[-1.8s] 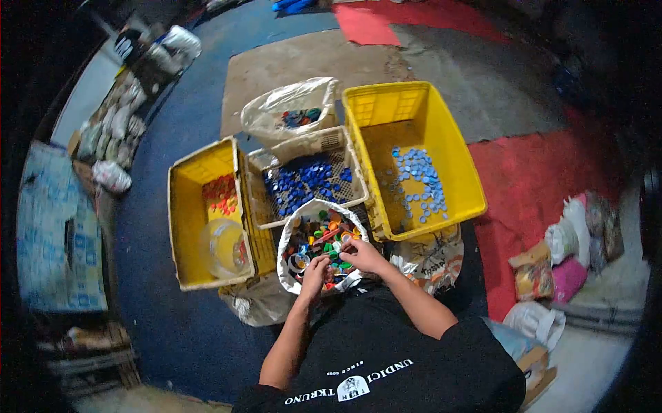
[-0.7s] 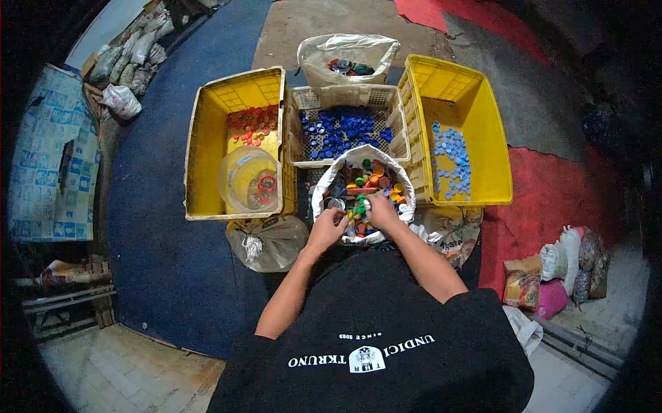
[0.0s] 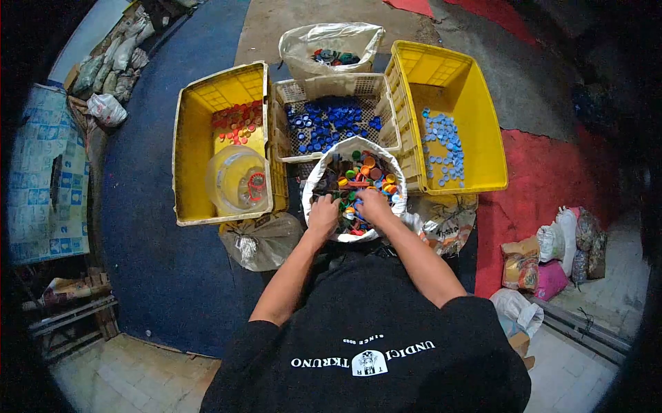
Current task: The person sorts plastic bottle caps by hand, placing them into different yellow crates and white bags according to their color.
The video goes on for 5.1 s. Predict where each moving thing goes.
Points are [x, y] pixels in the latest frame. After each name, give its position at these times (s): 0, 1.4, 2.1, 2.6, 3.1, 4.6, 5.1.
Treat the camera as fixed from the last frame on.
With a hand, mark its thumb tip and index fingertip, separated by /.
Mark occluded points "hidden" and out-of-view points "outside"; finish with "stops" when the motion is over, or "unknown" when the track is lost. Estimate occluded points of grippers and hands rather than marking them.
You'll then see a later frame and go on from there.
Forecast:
green bottle caps: hidden [354, 204] [304, 227] [319, 221] [322, 226] hidden hidden
left hand: [335, 211]/[337, 203] [349, 198]/[356, 194] [293, 217]/[302, 215] [306, 209]/[322, 204] [312, 215]/[326, 210] [300, 205]/[311, 205] [307, 210]/[316, 207]
right hand: [359, 205]/[359, 198] [367, 205]/[367, 196] [370, 227]/[365, 217] [375, 212]/[376, 203] [379, 209]/[378, 203] [367, 184]/[369, 181] [366, 206]/[365, 201]

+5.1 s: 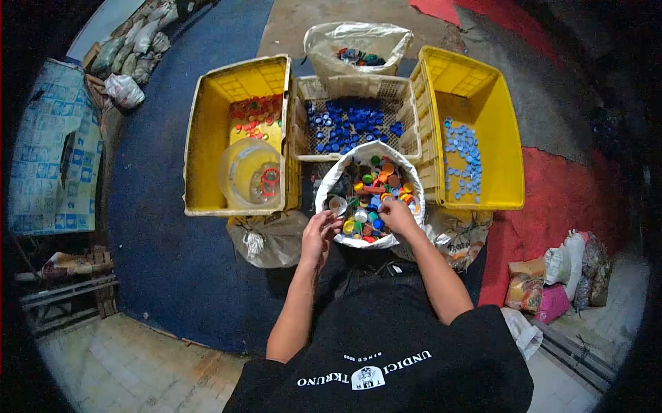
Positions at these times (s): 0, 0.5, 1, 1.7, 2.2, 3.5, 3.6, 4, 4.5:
left hand: [320, 214]/[330, 212] [341, 231]/[340, 226] [357, 207]/[356, 203] [363, 210]/[365, 197] [377, 214]/[373, 200] [344, 220]/[355, 214] [343, 221]/[356, 215] [346, 220]/[359, 213] [351, 219]/[363, 212]
right hand: [381, 214]/[380, 209] [378, 221]/[380, 221] [380, 228]/[379, 222] [369, 229]/[371, 224] [396, 191]/[393, 188] [393, 197]/[394, 196] [396, 200]/[398, 200] [394, 204]/[398, 196] [396, 199]/[398, 196]

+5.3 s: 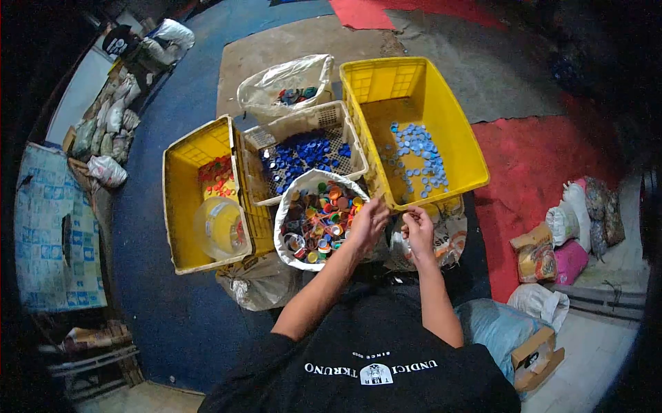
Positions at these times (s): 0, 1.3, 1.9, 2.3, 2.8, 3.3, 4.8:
red bottle caps: hidden hidden hidden hidden [318, 240] [307, 251] hidden
left hand: [373, 200]/[382, 201] [323, 257]/[326, 242] [320, 242]/[315, 231] [317, 229]/[313, 227] [309, 236]/[318, 228] [297, 239]/[304, 236] [215, 196]/[222, 190]
right hand: [406, 214]/[408, 208] [340, 227]/[337, 226] [348, 222]/[345, 215] [345, 226]/[341, 218] [331, 219]/[330, 219] [346, 214]/[345, 207] [295, 205]/[298, 191]

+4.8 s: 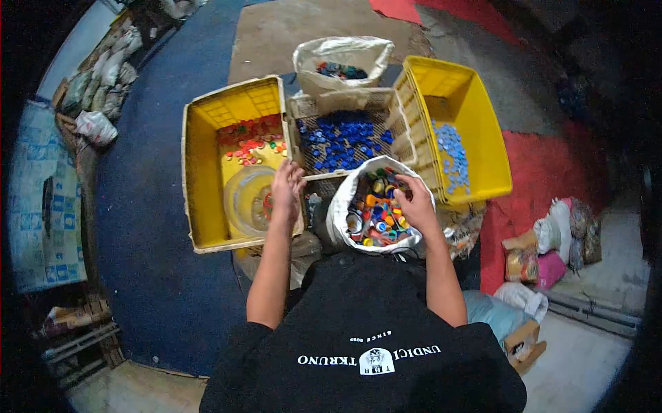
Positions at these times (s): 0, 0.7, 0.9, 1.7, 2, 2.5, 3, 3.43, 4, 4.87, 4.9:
left hand: [286, 166]/[291, 160] [367, 253]/[359, 254] [368, 252]/[363, 252] [379, 244]/[374, 233] [382, 246]/[377, 232] [383, 239]/[373, 231] [385, 236]/[377, 229] [378, 242]/[367, 234] [381, 238]/[373, 230] [392, 215]/[386, 207] [392, 215]/[386, 206]
right hand: [398, 191]/[399, 178] [391, 219]/[386, 213] [401, 207]/[395, 198] [407, 213]/[404, 209] [398, 226]/[391, 220] [394, 232]/[388, 221] [409, 218]/[412, 203] [412, 209]/[414, 195] [395, 220]/[397, 217] [400, 215]/[396, 211] [399, 216]/[394, 212]

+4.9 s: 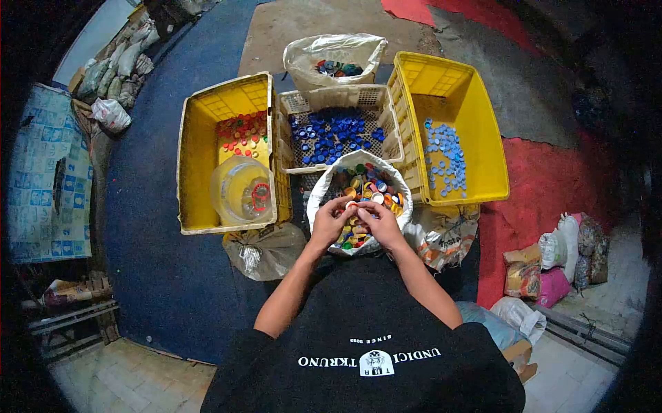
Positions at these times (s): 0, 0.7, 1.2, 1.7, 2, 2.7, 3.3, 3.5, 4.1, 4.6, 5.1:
red and white bottle cap: [352, 206] [348, 223] hidden hidden hidden hidden hidden hidden hidden hidden hidden
orange bottle cap: hidden hidden hidden [365, 197] [321, 208] hidden hidden hidden [322, 224] [257, 200] hidden
red bottle cap: hidden hidden hidden hidden hidden hidden [373, 218] [374, 221] [310, 215] [257, 209] hidden
left hand: [353, 208]/[350, 200] [352, 234]/[348, 221] [352, 220]/[349, 205] [334, 194]/[347, 197] [311, 195]/[322, 198] [334, 222]/[333, 220] [339, 214]/[339, 216] [342, 216]/[339, 216] [319, 221]/[330, 228] [249, 195]/[257, 190] [248, 158]/[262, 155]
right hand: [360, 210]/[357, 206] [357, 223]/[357, 217] [360, 208]/[353, 210] [368, 200]/[367, 196] [369, 186]/[368, 180] [343, 212]/[344, 206] [373, 218]/[375, 220] [375, 217]/[375, 222] [323, 222]/[318, 214] [263, 204]/[260, 183] [341, 194]/[345, 182]

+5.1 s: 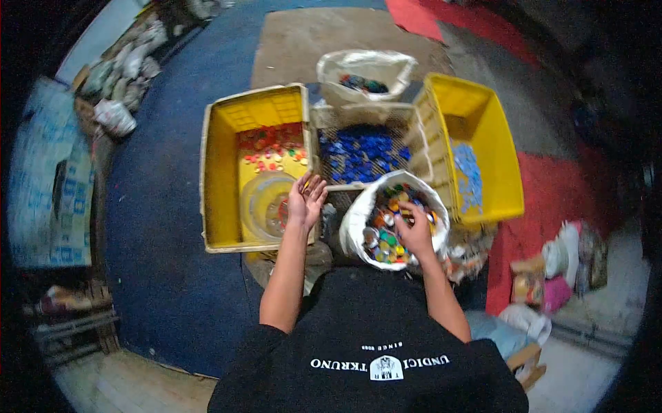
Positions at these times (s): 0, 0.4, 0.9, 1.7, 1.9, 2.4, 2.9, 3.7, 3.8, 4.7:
large whitish plastic lid: [370, 237] [370, 237] [396, 213] [404, 192] stops
light blue bottle cap: hidden hidden hidden hidden [387, 240] [410, 242] hidden hidden hidden [446, 219]
left hand: [297, 176]/[308, 172] [382, 279]/[377, 261] [373, 272]/[373, 269] [372, 272]/[371, 271] [374, 274]/[376, 266] [403, 222]/[415, 224] [358, 236]/[358, 245] [376, 252]/[365, 250] [391, 245]/[381, 240] [442, 204]/[451, 207]
right hand: [399, 217]/[402, 205] [393, 244]/[393, 232] [411, 227]/[405, 219] [369, 254]/[366, 248] [389, 240]/[386, 235] [418, 241]/[416, 232] [391, 249]/[387, 242] [389, 240]/[389, 237] [401, 235]/[399, 235] [473, 238]/[477, 230]

